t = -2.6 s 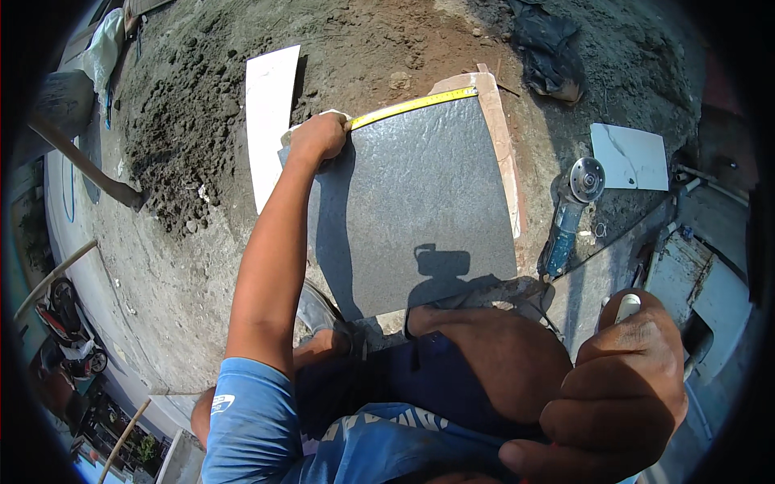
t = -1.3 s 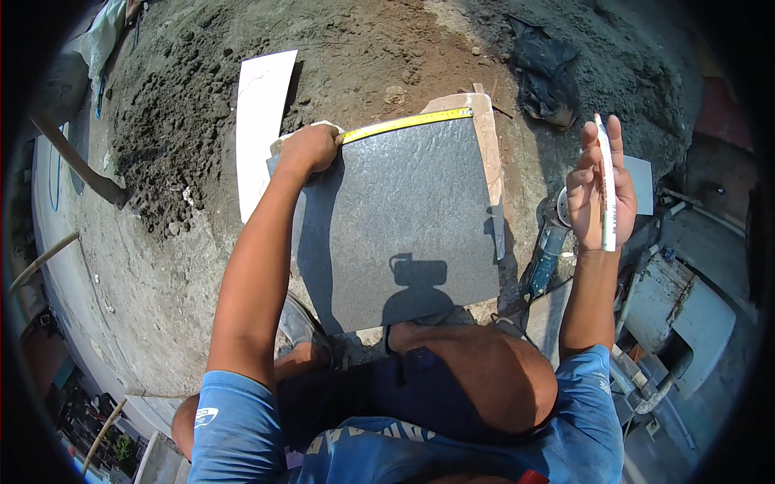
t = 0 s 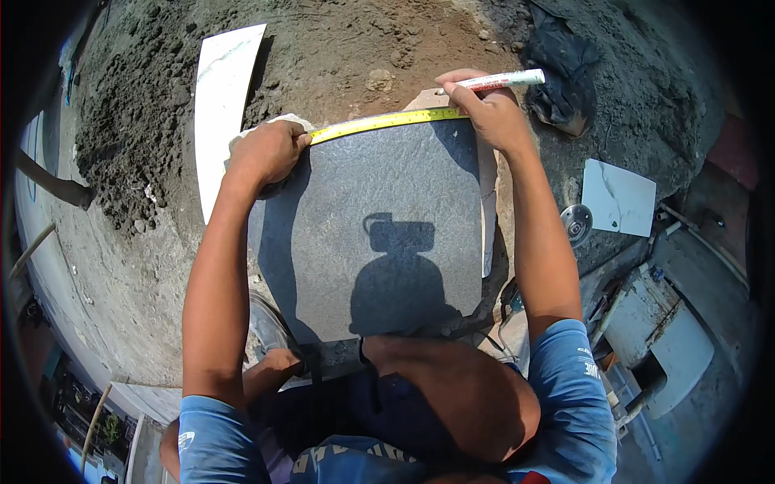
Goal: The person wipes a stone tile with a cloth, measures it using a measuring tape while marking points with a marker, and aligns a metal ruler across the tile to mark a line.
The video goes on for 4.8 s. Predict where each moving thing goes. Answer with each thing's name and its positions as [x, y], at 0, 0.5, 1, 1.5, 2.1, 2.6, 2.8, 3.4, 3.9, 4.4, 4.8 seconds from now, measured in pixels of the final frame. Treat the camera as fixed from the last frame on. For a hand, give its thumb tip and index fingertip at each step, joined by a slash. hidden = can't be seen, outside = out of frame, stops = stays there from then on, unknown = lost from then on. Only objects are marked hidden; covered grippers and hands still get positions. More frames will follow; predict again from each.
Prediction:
yellow tape measure: [357, 126] [351, 126] [352, 126] [350, 126] [350, 126] [371, 137] [405, 211] [390, 312] [397, 324] [397, 323] [402, 330]
white marker: [494, 81] [450, 66] [449, 67] [448, 65] [448, 66] [568, 120] [593, 226] [519, 324] [482, 317] [483, 314] [508, 326]
left hand: [306, 139]/[299, 142] [305, 135]/[291, 143] [305, 134]/[294, 139] [304, 137]/[294, 140] [304, 135]/[292, 142] [321, 152]/[305, 162] [360, 220]/[343, 226] [351, 320]/[338, 324] [360, 329]/[347, 338] stops
right hand: [450, 86]/[445, 84] [421, 96]/[426, 96] [419, 97]/[428, 97] [418, 97]/[428, 97] [418, 97]/[425, 97] [541, 91]/[537, 75] [584, 185]/[583, 169] [519, 302]/[528, 295] [479, 305]/[489, 298] [479, 303]/[486, 295] [484, 317]/[487, 301]

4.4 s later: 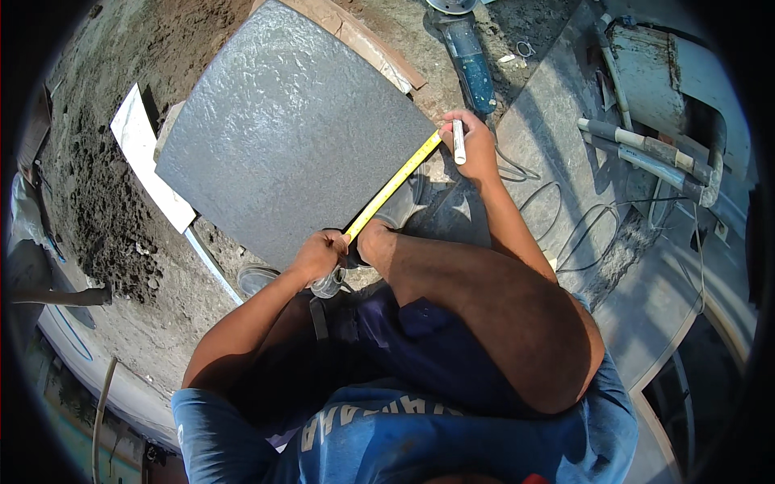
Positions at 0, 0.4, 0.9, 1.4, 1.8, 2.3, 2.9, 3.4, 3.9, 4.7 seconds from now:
yellow tape measure: [375, 204] [374, 204] [366, 213] [366, 214] [365, 215] [365, 215] [364, 217] [381, 207] [226, 248] [215, 234]
white marker: [459, 142] [476, 123] [423, 128] [425, 130] [426, 131] [427, 132] [426, 134] [560, 74] [549, 94] outside
left hand: [347, 236]/[343, 255] [346, 235]/[340, 254] [347, 235]/[340, 255] [349, 235]/[341, 255] [348, 235]/[342, 254] [348, 237]/[343, 253] [348, 236]/[343, 254] [361, 234]/[347, 214] [215, 197]/[210, 193] [214, 245]/[196, 247]
right hand: [444, 132]/[445, 120] [438, 128]/[432, 113] [412, 158]/[415, 150] [412, 158]/[416, 151] [411, 159]/[415, 151] [411, 160]/[415, 152] [412, 161]/[414, 152] [534, 51]/[527, 38] [525, 72]/[517, 54] unknown

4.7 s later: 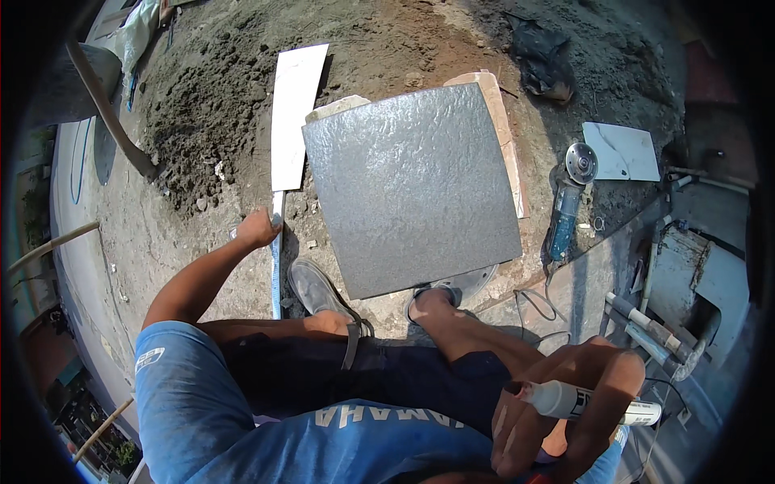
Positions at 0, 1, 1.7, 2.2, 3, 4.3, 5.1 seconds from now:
yellow tape measure: [274, 221] [225, 246] stops
white marker: [587, 404] [531, 189] [533, 191] [568, 224] [500, 175] hidden hidden
red marker cap: hidden [450, 203] [488, 233] [489, 243] hidden hidden hidden
left hand: [270, 230]/[251, 220] [458, 209]/[455, 196] [487, 243]/[482, 229] [491, 252]/[488, 241] [398, 187]/[411, 167] [478, 235]/[466, 230] [466, 245]/[453, 244]
right hand: outside/[571, 462] [504, 174]/[532, 158] [517, 175]/[541, 172] [522, 255]/[540, 235] [470, 254]/[484, 225] [460, 254]/[467, 257] [457, 260]/[468, 269]

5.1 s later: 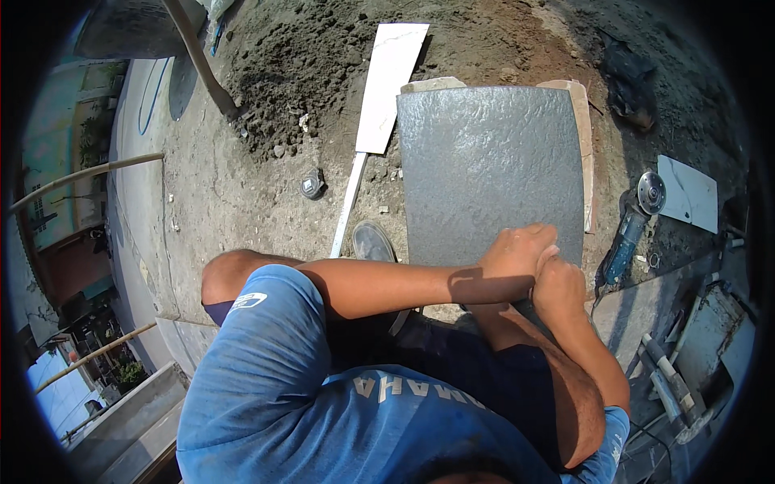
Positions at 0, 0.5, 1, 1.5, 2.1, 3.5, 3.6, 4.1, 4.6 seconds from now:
white marker: hidden [554, 236] [554, 251] [545, 266] [553, 241] [585, 233] [579, 235] [555, 289] [543, 304]
red marker cap: hidden [533, 224] hidden hidden [543, 223] [581, 212] [576, 214] [553, 276] [542, 293]
long metal ruler: [346, 208] [346, 208] [346, 208] [346, 208] [346, 208] [440, 29] [484, 57] [516, 165] [526, 180]
left hand: [553, 247]/[541, 243] [555, 184]/[559, 199] [561, 229]/[531, 234] [549, 243]/[527, 248] [548, 212]/[529, 188] [482, 125]/[508, 122] [514, 161]/[541, 160] [538, 244]/[561, 232] [519, 83]/[504, 61]
right hand: [538, 261]/[544, 274] [548, 237]/[561, 235] [544, 240]/[557, 247] [533, 264]/[542, 262] [542, 247]/[547, 244] [571, 229]/[575, 222] [559, 234]/[565, 225] [541, 290]/[542, 296] [532, 299]/[531, 300]

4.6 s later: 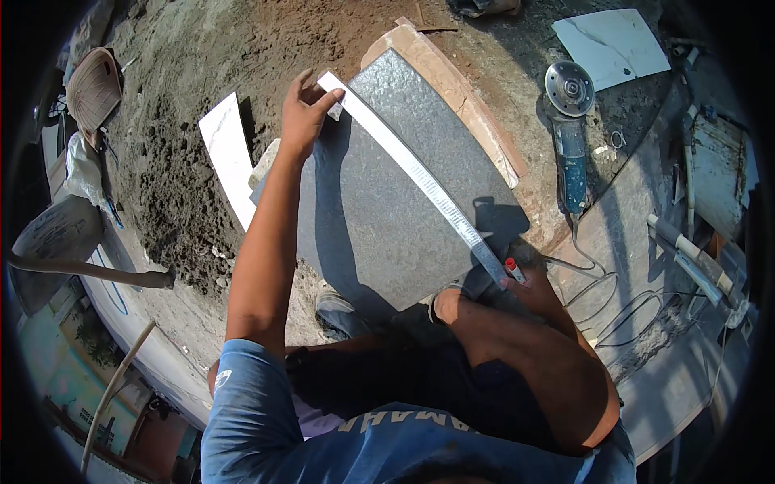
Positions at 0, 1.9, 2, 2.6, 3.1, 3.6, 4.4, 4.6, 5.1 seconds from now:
left hand: [336, 89]/[310, 73] [344, 91]/[329, 78] [345, 91]/[330, 78] [348, 88]/[333, 77] [344, 87]/[333, 91] [398, 156]/[340, 95] [421, 180]/[382, 124] [429, 200]/[382, 124] [430, 196]/[379, 121]

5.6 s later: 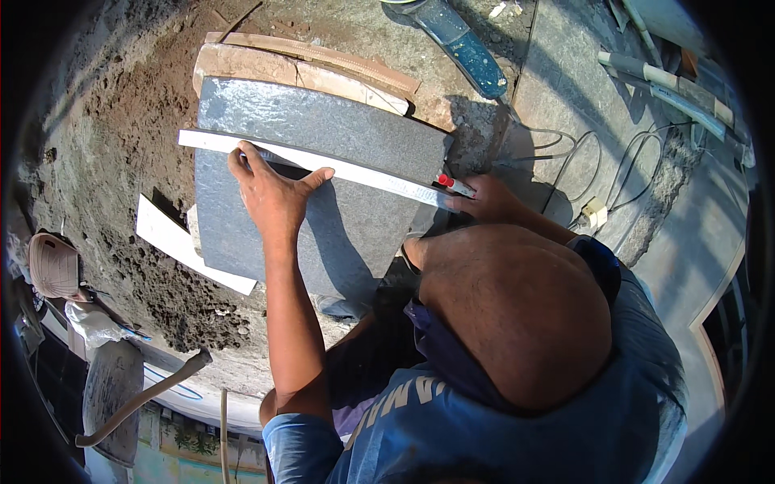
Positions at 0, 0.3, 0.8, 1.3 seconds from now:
white marker: [463, 189] [460, 188] [470, 188] [475, 179]
red marker cap: [446, 180] [443, 179] [457, 179] [461, 171]

